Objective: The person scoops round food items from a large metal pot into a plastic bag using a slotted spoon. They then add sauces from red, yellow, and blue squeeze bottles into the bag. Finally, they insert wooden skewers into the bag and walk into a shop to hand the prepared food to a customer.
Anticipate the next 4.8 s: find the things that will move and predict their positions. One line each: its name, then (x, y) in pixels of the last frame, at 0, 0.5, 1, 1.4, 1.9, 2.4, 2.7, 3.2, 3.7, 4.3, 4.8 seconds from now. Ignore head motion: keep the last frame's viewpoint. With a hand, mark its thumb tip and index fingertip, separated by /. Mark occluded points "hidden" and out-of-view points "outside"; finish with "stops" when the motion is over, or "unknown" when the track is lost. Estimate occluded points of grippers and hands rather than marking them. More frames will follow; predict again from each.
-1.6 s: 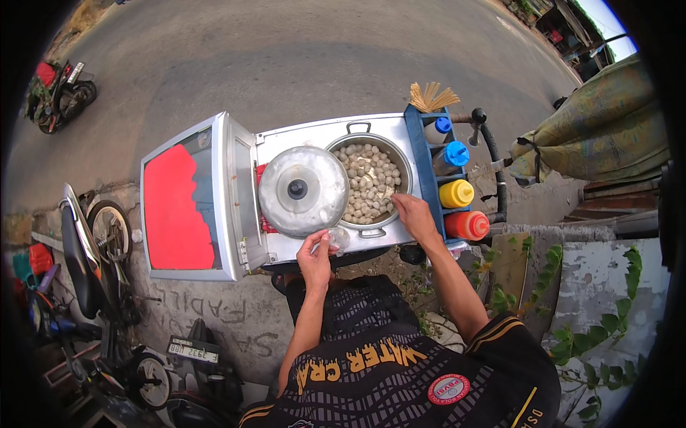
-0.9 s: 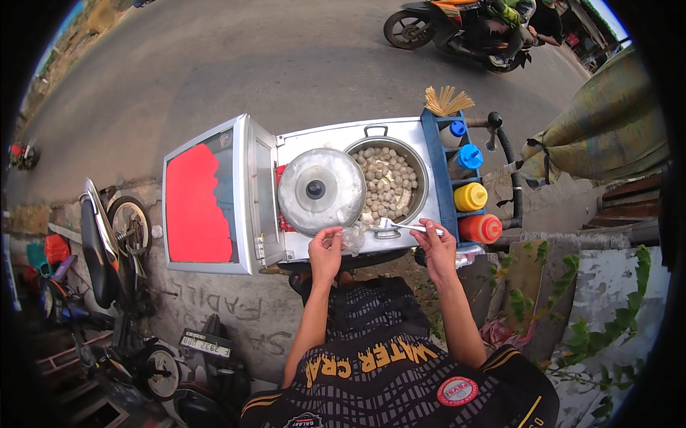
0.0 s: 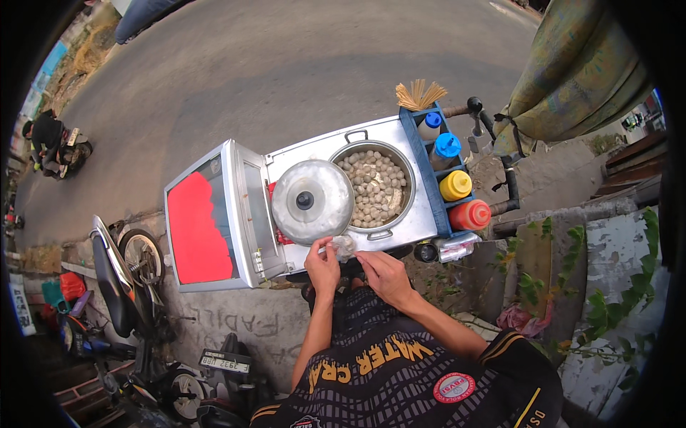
metal slotted serving utensil: (355, 254) (397, 189) (400, 195) (402, 198) (403, 202) (402, 200) (401, 197) (397, 198) (394, 201) (402, 202) (385, 199)
left hand: (329, 243)/(330, 239) (345, 245)/(347, 240) (340, 242)/(342, 238) (341, 243)/(342, 238) (339, 245)/(341, 239) (339, 244)/(341, 239) (338, 244)/(340, 239) stops
right hand: (363, 261)/(361, 253) (405, 187)/(404, 180) (410, 194)/(410, 191) (415, 187)/(416, 182) (409, 196)/(409, 192) (409, 196)/(410, 193) (410, 196)/(410, 193) (407, 201)/(405, 195) (404, 205)/(401, 199) (416, 197)/(413, 194) (392, 204)/(391, 197)

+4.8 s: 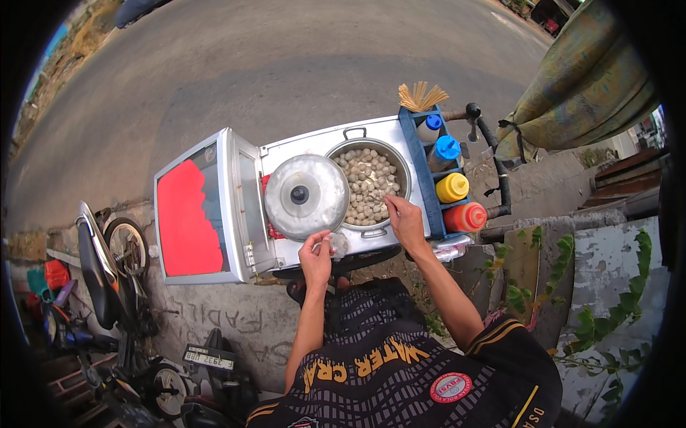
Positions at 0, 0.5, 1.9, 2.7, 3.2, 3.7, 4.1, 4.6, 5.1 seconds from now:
metal slotted serving utensil: (381, 198) hidden (349, 249) (408, 216) (395, 187) (392, 182) (391, 184) hidden hidden
right hand: (387, 203)/(387, 196) (367, 195)/(366, 192) (365, 248)/(361, 244) (420, 218)/(419, 213) (404, 189)/(404, 186) (401, 183)/(400, 180) (400, 187)/(399, 183) (391, 183)/(389, 178) (390, 175)/(390, 174)

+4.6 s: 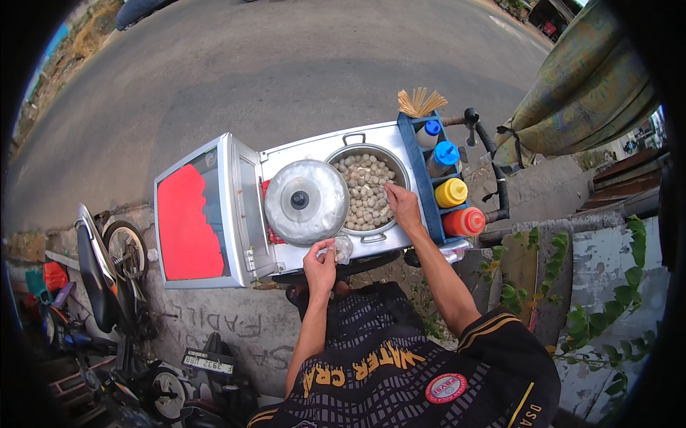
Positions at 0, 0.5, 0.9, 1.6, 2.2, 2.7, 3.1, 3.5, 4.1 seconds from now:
metal slotted serving utensil: hidden hidden hidden (367, 187) (388, 219) (347, 248) (363, 245) (393, 191) (391, 189)
right hand: (389, 188)/(388, 183) (389, 180)/(389, 179) (378, 185)/(376, 180) (377, 193)/(374, 189) (410, 215)/(401, 214) (360, 248)/(359, 241) (384, 248)/(382, 240) (402, 197)/(402, 194) (400, 189)/(399, 189)

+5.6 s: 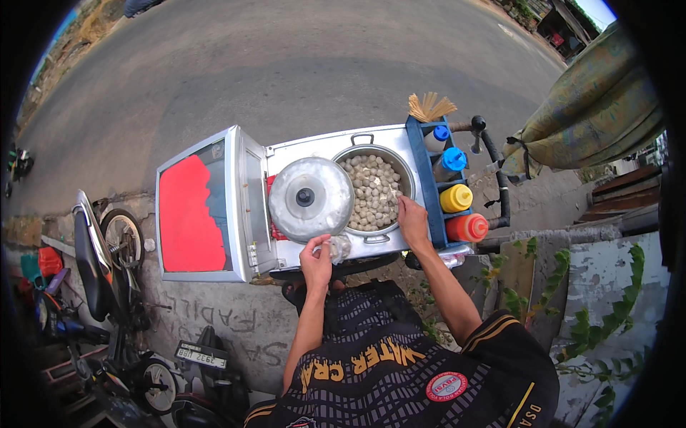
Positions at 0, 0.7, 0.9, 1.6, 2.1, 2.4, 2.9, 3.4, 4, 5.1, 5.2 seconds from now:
clear plastic bag of food: (339, 248) (339, 248) (339, 247) (338, 247) (335, 247) (340, 248) (336, 250) (324, 275) (316, 279) stops
metal slotted serving utensil: (394, 200) hidden hidden (403, 215) (354, 251) (347, 245) (383, 201) hidden hidden hidden hidden
round metal pot lid with black knob: (310, 199) (310, 199) (310, 199) (310, 199) (310, 199) (310, 199) (310, 199) (307, 201) (351, 189) (367, 187) (367, 187)
left hand: (327, 241)/(330, 236) (329, 240)/(331, 235) (330, 240)/(332, 234) (327, 236)/(330, 230) (325, 235)/(329, 229) (327, 236)/(329, 231) (325, 242)/(327, 236) (321, 270)/(324, 263) (312, 277)/(314, 271) stops
right hand: (401, 200)/(400, 199) (400, 208)/(401, 205) (399, 208)/(399, 206) (422, 212)/(416, 212) (374, 249)/(370, 245) (360, 246)/(360, 239) (409, 200)/(402, 197) (301, 192)/(305, 181) (354, 189)/(362, 180) (385, 188)/(395, 176) (420, 207)/(425, 201)

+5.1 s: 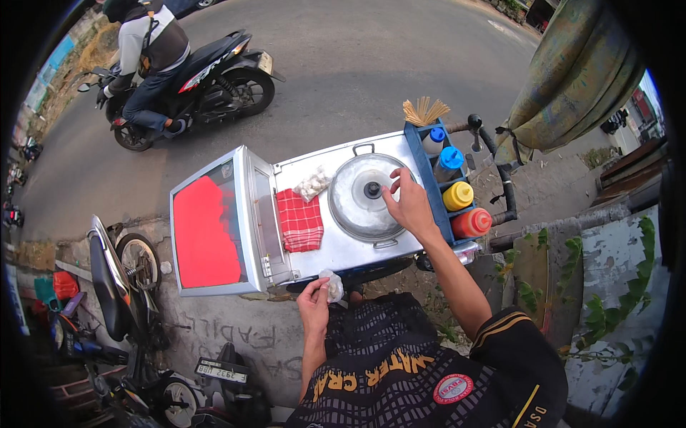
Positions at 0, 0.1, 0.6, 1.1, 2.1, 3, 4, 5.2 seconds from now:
clear plastic bag of food: (332, 287) (333, 286) (343, 276) (341, 277) (343, 276) (341, 273) (332, 254) (331, 255)
metal slotted serving utensil: hidden hidden (430, 280) (473, 285) (459, 276) hidden hidden hidden
red squeeze bottle: (472, 223) (472, 223) (472, 223) (472, 223) (472, 223) (472, 223) (472, 223) (471, 254)
left hand: (328, 285)/(329, 279) (330, 284)/(331, 278) (336, 273)/(337, 267) (333, 273)/(334, 267) (336, 273)/(337, 267) (333, 270)/(335, 264) (321, 248)/(319, 245) (323, 249)/(322, 247)
right hand: (389, 193)/(397, 180) (423, 208)/(428, 202) (460, 287)/(449, 275) (454, 272)/(453, 270) (438, 265)/(446, 265) (426, 281)/(436, 282) (445, 248)/(468, 240) (466, 265)/(478, 224)

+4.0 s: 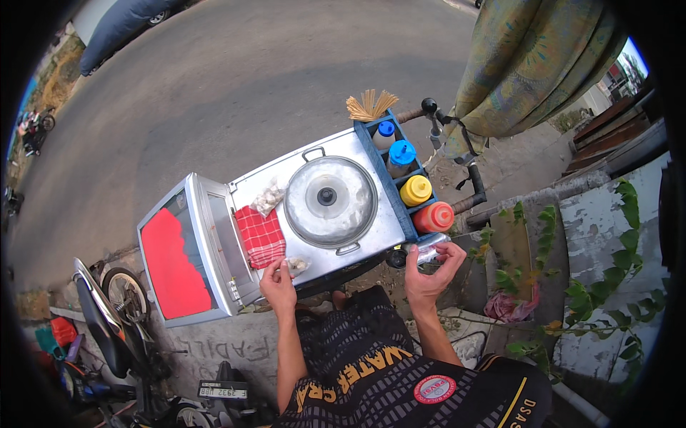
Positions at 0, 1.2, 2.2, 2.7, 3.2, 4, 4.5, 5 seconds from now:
red squeeze bottle: (434, 217) (426, 261) (343, 290) (342, 290) (341, 288) (344, 287) (340, 288) (338, 290)
left hand: (283, 263)/(282, 259) (285, 264)/(285, 261) (293, 274)/(293, 269) (287, 272)/(288, 265) stops
right hand: (405, 249)/(428, 238) (422, 272)/(432, 225) (315, 294)/(331, 290) (311, 290)/(324, 291) (308, 289)/(320, 291) (311, 287)/(323, 290) (308, 286)/(321, 288) (308, 287)/(317, 291)

